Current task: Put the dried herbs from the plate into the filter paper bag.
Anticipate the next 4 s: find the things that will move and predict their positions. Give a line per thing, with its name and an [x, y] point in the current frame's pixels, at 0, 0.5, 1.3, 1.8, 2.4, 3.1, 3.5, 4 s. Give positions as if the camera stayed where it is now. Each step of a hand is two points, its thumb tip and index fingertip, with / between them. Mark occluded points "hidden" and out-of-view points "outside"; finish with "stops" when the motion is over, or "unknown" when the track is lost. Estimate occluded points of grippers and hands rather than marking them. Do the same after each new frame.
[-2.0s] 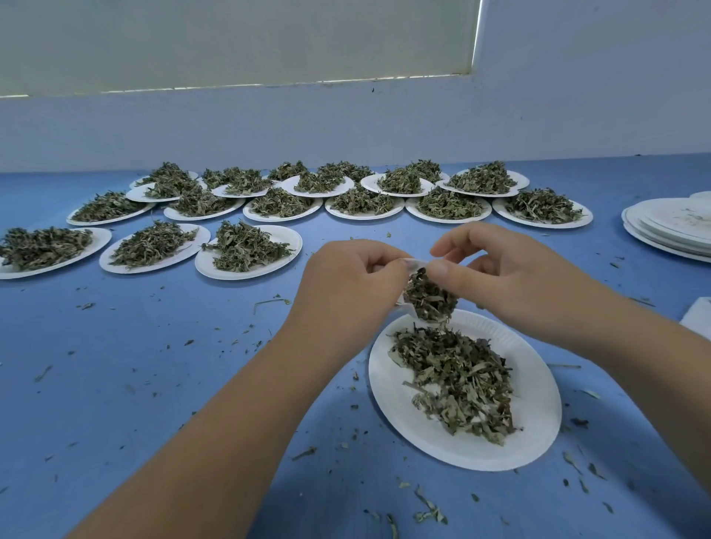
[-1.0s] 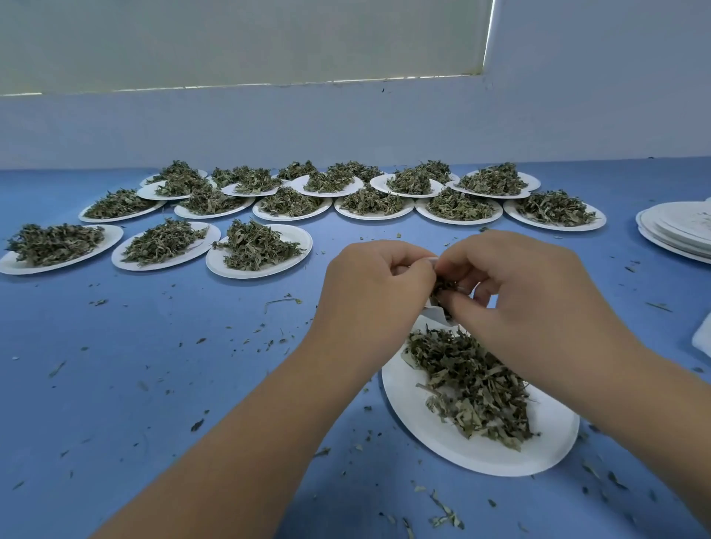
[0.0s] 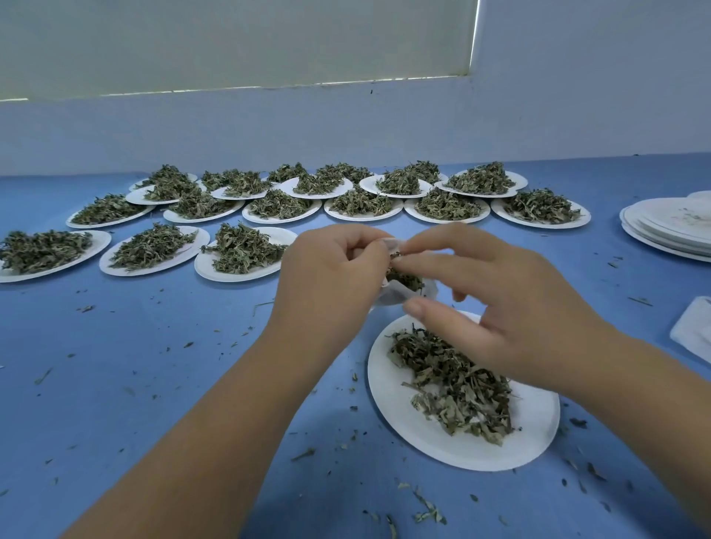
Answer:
white filter paper bag: [398, 282] [411, 282] [405, 281] [385, 269] [399, 283] [412, 293] [418, 300] [435, 314]
dried green herbs: [455, 380] [455, 380] [455, 380] [455, 380] [455, 380] [467, 377] [485, 312] [461, 308]
left hand: [383, 244]/[404, 248] [414, 245]/[435, 253] [381, 248]/[405, 247] [359, 231]/[376, 228] [375, 245]/[386, 245] [389, 258]/[398, 258] [397, 263]/[405, 268] [423, 280]/[435, 282]
right hand: [408, 298]/[388, 271] [402, 319]/[385, 298] [419, 290]/[407, 286] [490, 398]/[448, 310] [457, 378]/[437, 344] [470, 360]/[457, 353] [477, 323]/[469, 312] [441, 323]/[447, 294]

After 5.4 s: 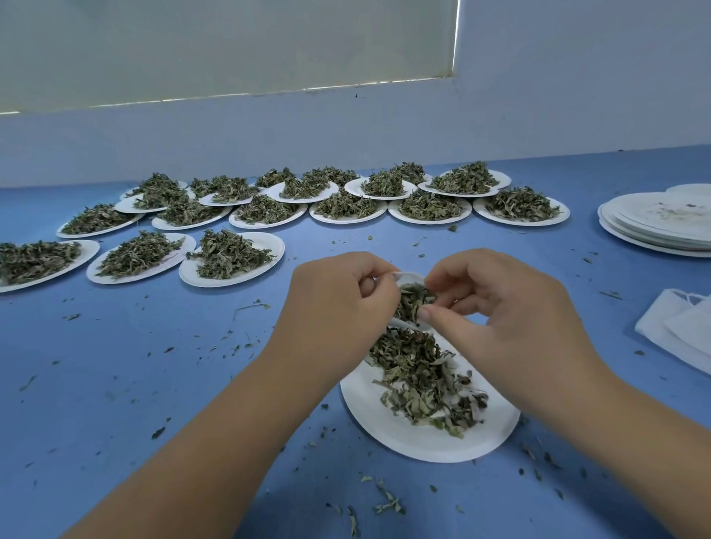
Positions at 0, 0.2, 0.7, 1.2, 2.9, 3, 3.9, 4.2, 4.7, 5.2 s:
white filter paper bag: [405, 302] [417, 305] [420, 305] [378, 285] [381, 293] [382, 292] [391, 301] [404, 309] [418, 316] [422, 321]
dried green herbs: [413, 302] [418, 382] [418, 382] [418, 382] [401, 371] [403, 371] [429, 366] [437, 316] [434, 321] [436, 312]
left hand: [388, 274]/[410, 281] [402, 282]/[428, 287] [401, 276]/[427, 279] [351, 249]/[378, 252] [352, 254]/[370, 254] [353, 253]/[371, 256] [366, 257]/[382, 255] [389, 267]/[402, 259] [408, 283]/[422, 286] [412, 286]/[427, 292]
right hand: [419, 313]/[422, 291] [415, 314]/[406, 304] [447, 326]/[394, 325] [419, 339]/[410, 331] [445, 404]/[404, 410] [448, 400]/[412, 407] [441, 378]/[411, 370] [425, 329]/[415, 316] [422, 329]/[411, 307] [414, 320]/[412, 311]

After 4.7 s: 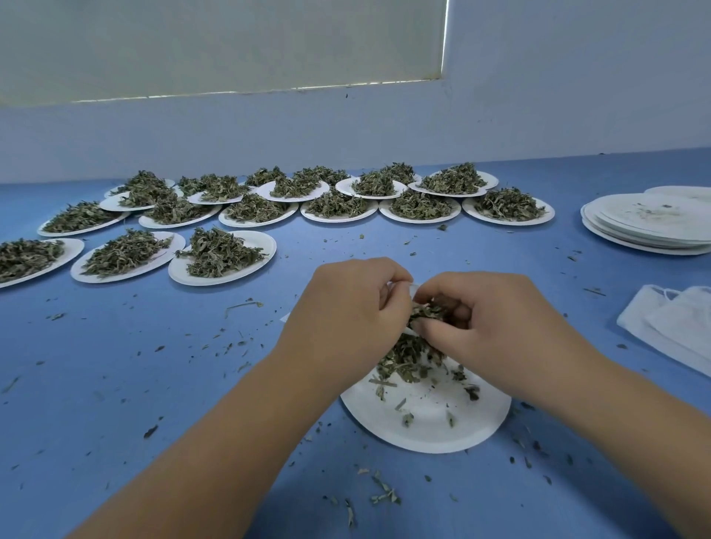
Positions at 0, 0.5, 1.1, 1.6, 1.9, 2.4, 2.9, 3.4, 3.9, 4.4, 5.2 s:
white filter paper bag: [411, 311] [415, 316] [397, 295] [391, 303] [379, 294] [352, 284] [354, 280] [357, 281] [362, 281] [363, 278] [376, 293]
dried green herbs: [428, 315] [429, 306] [401, 292] [399, 357] [399, 357] [399, 357] [438, 352] [457, 330] [409, 355] [421, 355] [423, 307]
left hand: [402, 279]/[414, 282] [405, 281]/[419, 288] [374, 258]/[398, 265] [382, 260]/[405, 262] [369, 250]/[387, 256] [339, 232]/[360, 237] [333, 233]/[356, 233] [335, 233]/[356, 233] [339, 234]/[360, 238] [339, 234]/[356, 233] [354, 251]/[363, 244]
right hand: [415, 324]/[404, 303] [407, 315]/[405, 307] [434, 289]/[416, 279] [403, 332]/[404, 351] [429, 318]/[392, 296] [438, 302]/[428, 310] [415, 362]/[406, 344] [427, 336]/[420, 338] [386, 377]/[378, 328] [411, 351]/[415, 357] [415, 316]/[408, 309]

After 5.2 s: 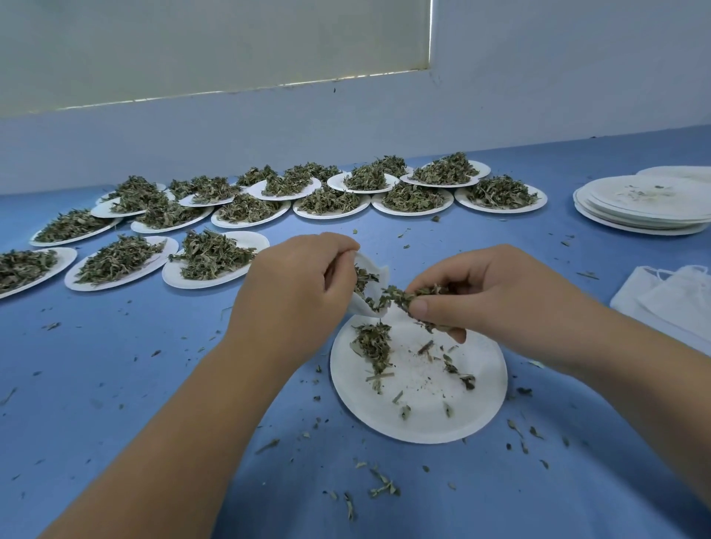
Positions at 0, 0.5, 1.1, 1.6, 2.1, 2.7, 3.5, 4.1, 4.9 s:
white filter paper bag: [368, 288] [363, 288] [344, 278] [346, 284] [343, 279] [334, 266] [351, 266] [343, 246] [357, 266]
dried green herbs: [411, 300] [371, 261] [346, 254] [353, 269] [347, 266] [328, 253] [337, 258] [331, 243] [368, 342]
left hand: [344, 247]/[354, 240] [342, 248]/[361, 248] [323, 243]/[345, 243] [327, 244]/[350, 248] [319, 238]/[341, 237] [312, 226]/[330, 227] [326, 224]/[344, 227] [322, 214]/[339, 214] [345, 225]/[363, 227]
right hand: [407, 309]/[400, 302] [356, 269]/[347, 266] [338, 260]/[333, 246] [333, 258]/[327, 260] [333, 257]/[327, 252] [321, 262]/[317, 245] [333, 248]/[342, 251] [345, 259]/[315, 214] [329, 252]/[337, 252]

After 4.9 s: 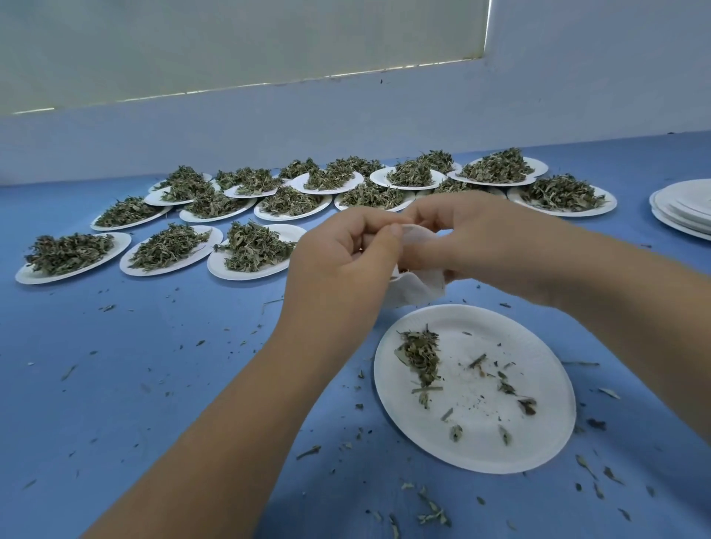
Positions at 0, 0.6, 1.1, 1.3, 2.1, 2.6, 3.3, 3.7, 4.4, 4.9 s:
white filter paper bag: [412, 270] [392, 261] [372, 255] [374, 258] [381, 262] [385, 265] [394, 268] [402, 271] [429, 291] [438, 292]
dried green herbs: [420, 353] [420, 353] [418, 349] [417, 353] [439, 385] [440, 393] [439, 395] [430, 406] [481, 301] [461, 285]
left hand: [401, 225]/[422, 229] [361, 206]/[382, 209] [340, 199]/[359, 196] [346, 202]/[364, 200] [354, 206]/[373, 208] [361, 212]/[380, 212] [367, 218]/[390, 219] [375, 222]/[396, 223] [399, 240]/[427, 247] [419, 244]/[443, 250]
right hand: [382, 253]/[390, 253] [410, 204]/[451, 212] [404, 351]/[394, 332] [398, 376]/[391, 339] [443, 397]/[403, 361] [447, 434]/[390, 377] [423, 402]/[391, 387] [422, 394]/[411, 404] [459, 320]/[455, 318] [446, 291]/[423, 280]

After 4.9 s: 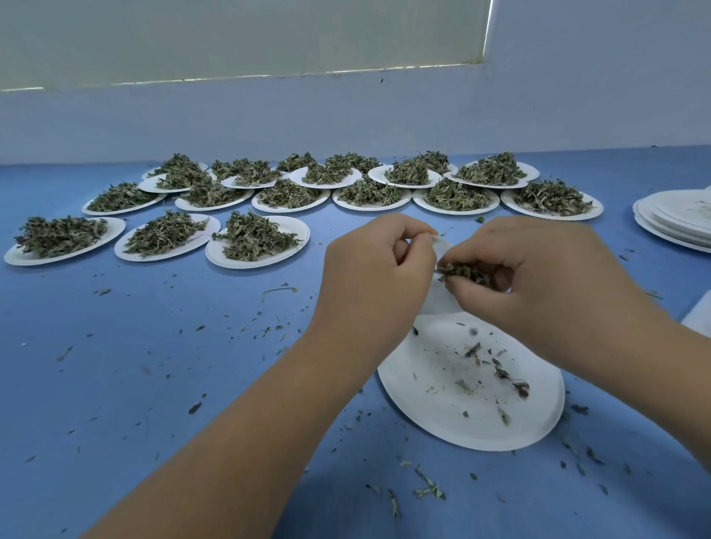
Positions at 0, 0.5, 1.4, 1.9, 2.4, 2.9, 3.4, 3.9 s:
white filter paper bag: [439, 282] [443, 284] [429, 266] [429, 269] stops
dried green herbs: [464, 273] [449, 268] [423, 260] [425, 263] stops
left hand: [422, 236]/[446, 242] [429, 242]/[453, 248] [403, 219]/[425, 223] [400, 225]/[422, 227] stops
right hand: [447, 281]/[425, 270] [453, 279]/[432, 291] [491, 335]/[452, 330] [486, 360]/[438, 360] [486, 393]/[486, 405] [502, 382]/[473, 373] [502, 375]/[462, 377] [490, 371]/[475, 386]

